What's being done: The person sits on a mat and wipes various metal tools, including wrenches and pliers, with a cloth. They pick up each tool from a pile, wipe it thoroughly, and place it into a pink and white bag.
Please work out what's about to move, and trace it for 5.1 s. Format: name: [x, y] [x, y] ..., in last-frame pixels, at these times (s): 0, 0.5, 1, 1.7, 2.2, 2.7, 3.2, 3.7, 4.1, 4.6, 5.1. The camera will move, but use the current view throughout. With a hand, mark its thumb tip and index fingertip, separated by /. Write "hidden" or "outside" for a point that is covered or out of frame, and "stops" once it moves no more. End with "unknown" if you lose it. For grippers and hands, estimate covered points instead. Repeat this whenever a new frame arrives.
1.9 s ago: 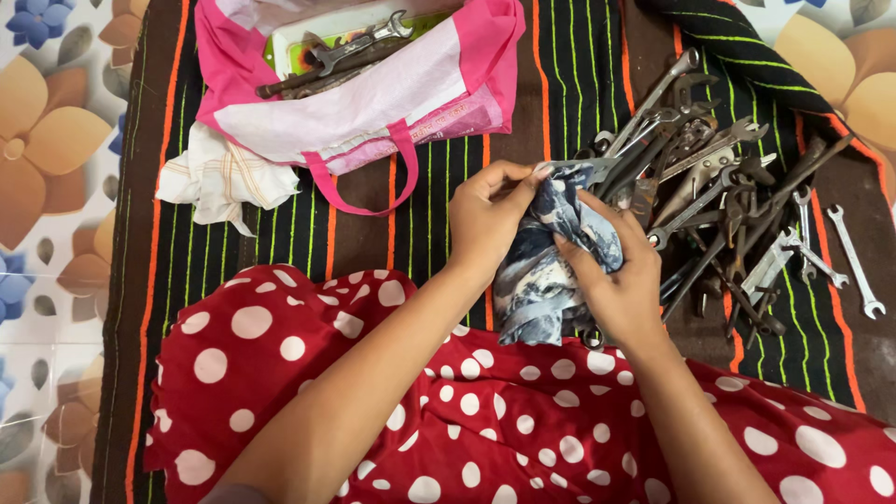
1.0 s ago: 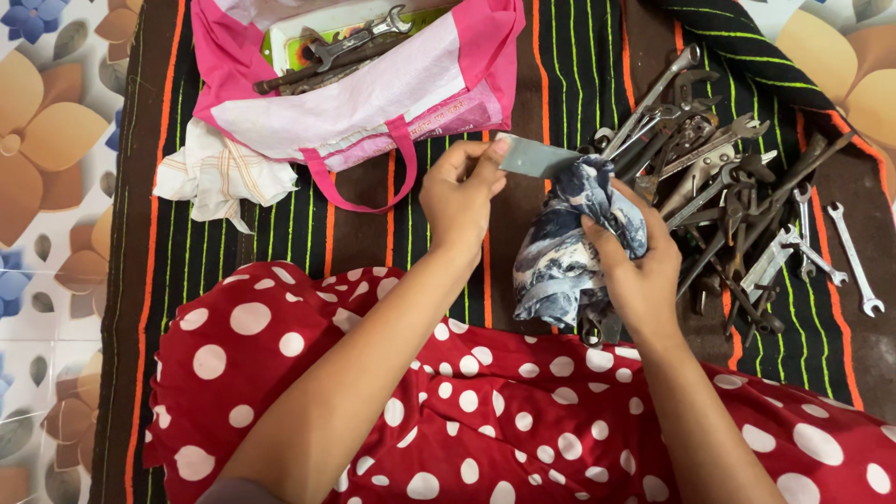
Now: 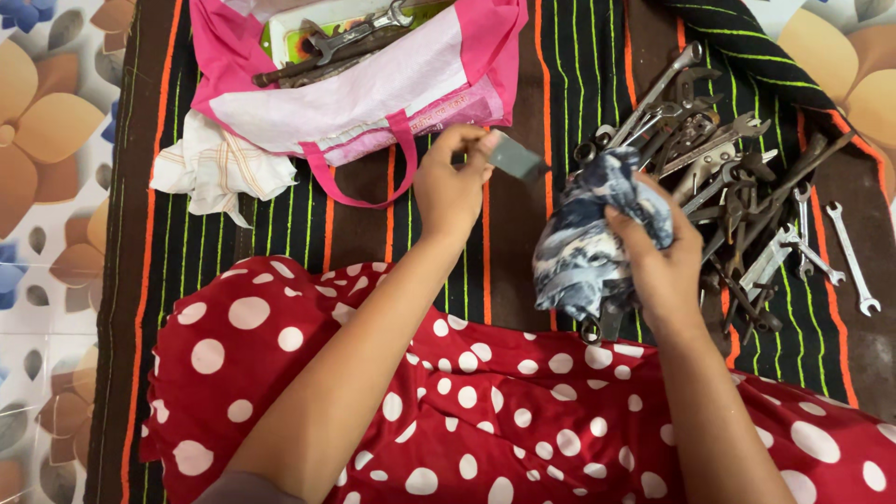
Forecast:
blue and white patterned cloth: [594, 232] [593, 235] [558, 237] [589, 212] [573, 229] [582, 227] [589, 223] [603, 230] [610, 232] [632, 218] [624, 212]
flat rectangular metal plate: [514, 157] [493, 203] [478, 234] [498, 190] [566, 145] [570, 149] [570, 150] [560, 166] [552, 160] [504, 123] [502, 141]
left hand: [491, 137]/[487, 142] [501, 182]/[488, 187] [489, 221]/[460, 194] [474, 174]/[477, 183] [529, 152]/[534, 145] [527, 157]/[546, 162] [533, 161]/[549, 161] [535, 163]/[549, 165] [521, 151]/[531, 150] [466, 120]/[487, 119] [466, 135]/[485, 135]
right hand: [613, 214]/[626, 179] [605, 217]/[627, 177] [557, 258]/[584, 206] [587, 247]/[636, 195] [581, 230]/[609, 189] [584, 228]/[607, 191] [590, 222]/[615, 186] [606, 219]/[624, 195] [617, 217]/[634, 207] [637, 209]/[655, 186] [622, 212]/[667, 177]

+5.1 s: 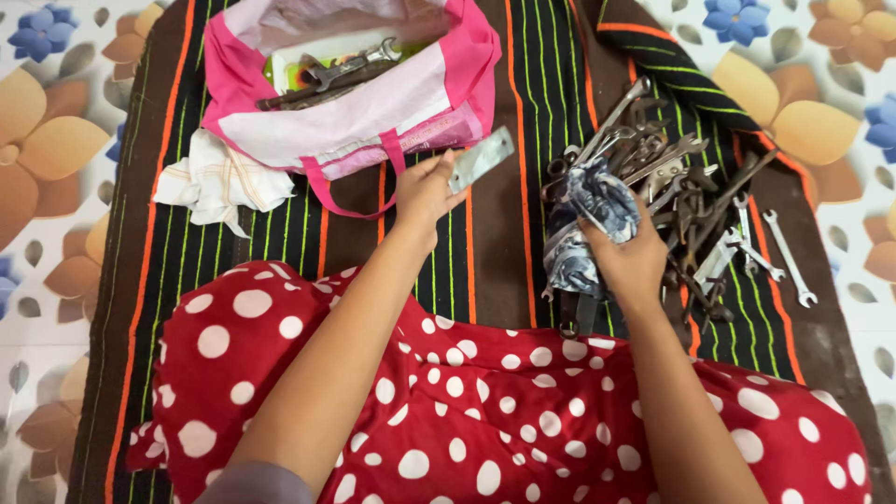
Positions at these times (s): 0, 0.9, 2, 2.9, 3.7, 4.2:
blue and white patterned cloth: [588, 221] [577, 240] [569, 235] stops
flat rectangular metal plate: [482, 158] [395, 69] [374, 78] stops
pink and white bag: [351, 87] [351, 87] [351, 87] [339, 61] [339, 64] [348, 58]
left hand: [450, 153]/[465, 155] [361, 67]/[377, 67] [350, 69]/[341, 65] [381, 111]/[360, 106] [378, 115]/[349, 118] [308, 70]/[299, 60]
right hand: [586, 220]/[622, 191] [565, 252]/[615, 208] [553, 254]/[612, 213] stops

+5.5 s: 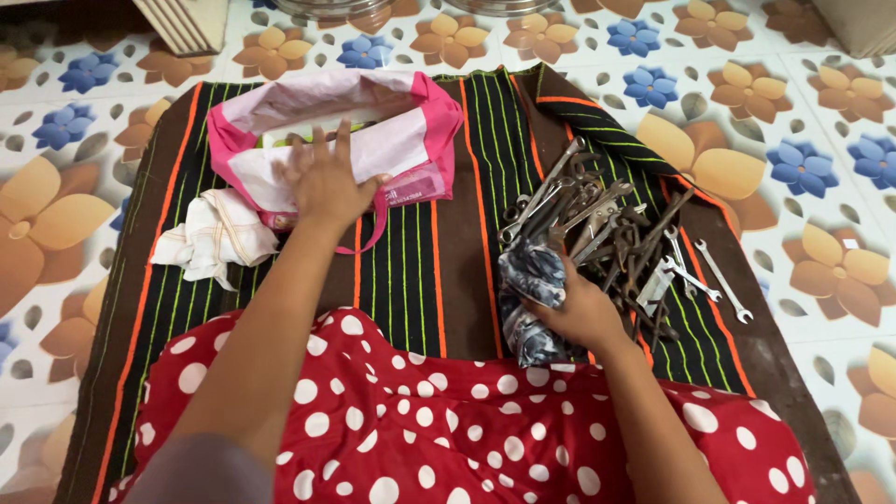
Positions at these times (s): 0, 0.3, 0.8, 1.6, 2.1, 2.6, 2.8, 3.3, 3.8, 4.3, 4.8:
blue and white patterned cloth: [531, 291] [534, 293] [538, 289] [591, 253] [593, 257] [595, 255] [596, 260] [517, 275] [511, 288] [540, 297] [551, 268]
long dark ring wrench: hidden hidden hidden [524, 292] [514, 306] [514, 244] [514, 227] [437, 228] [437, 222] [417, 232] [429, 237]
left hand: [384, 182]/[345, 127] [413, 239]/[385, 203] [480, 220]/[457, 202] [521, 214]/[514, 209] [508, 226]/[485, 232] [507, 167]/[486, 160] [518, 175]/[501, 172] [434, 185]/[431, 158] [425, 185]/[440, 165] [435, 218]/[445, 192] [454, 222]/[454, 189]
right hand: [528, 305]/[561, 252] [531, 304]/[567, 247] [536, 298]/[568, 240] [589, 255]/[646, 212] [592, 255]/[644, 220] [593, 257]/[644, 227] [593, 262]/[655, 235] [519, 293]/[550, 237] [521, 310]/[546, 256] [551, 294]/[539, 288] [574, 273]/[560, 267]

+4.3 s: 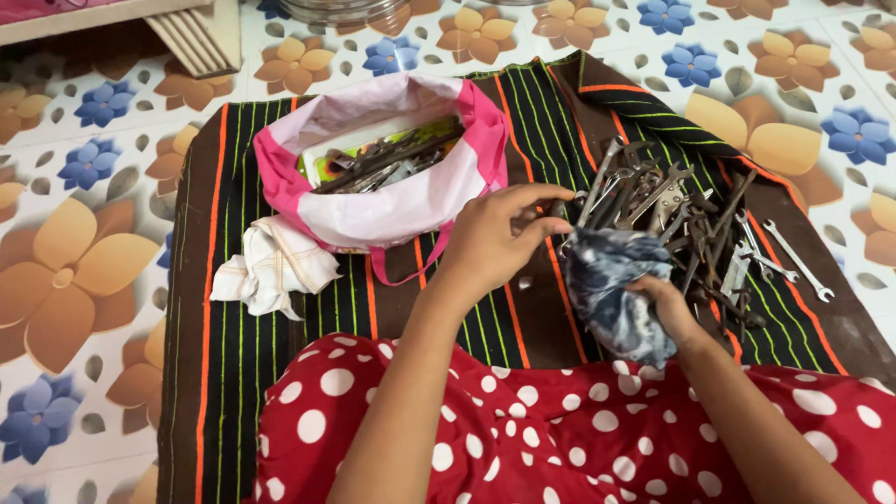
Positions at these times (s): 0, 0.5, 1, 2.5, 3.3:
blue and white patterned cloth: [616, 287] [623, 257] [658, 243] [686, 224] [674, 233]
long dark ring wrench: [540, 241] [559, 245] [600, 221] [587, 209] [552, 239]
left hand: [562, 225]/[567, 195] [587, 228]/[583, 193] [602, 224]/[618, 190] [560, 212]/[597, 190] [562, 196]/[574, 187]
right hand: [630, 284]/[612, 278] [649, 259]/[633, 255] [648, 255]/[654, 225] [681, 235]/[690, 209] [666, 247]/[677, 225]

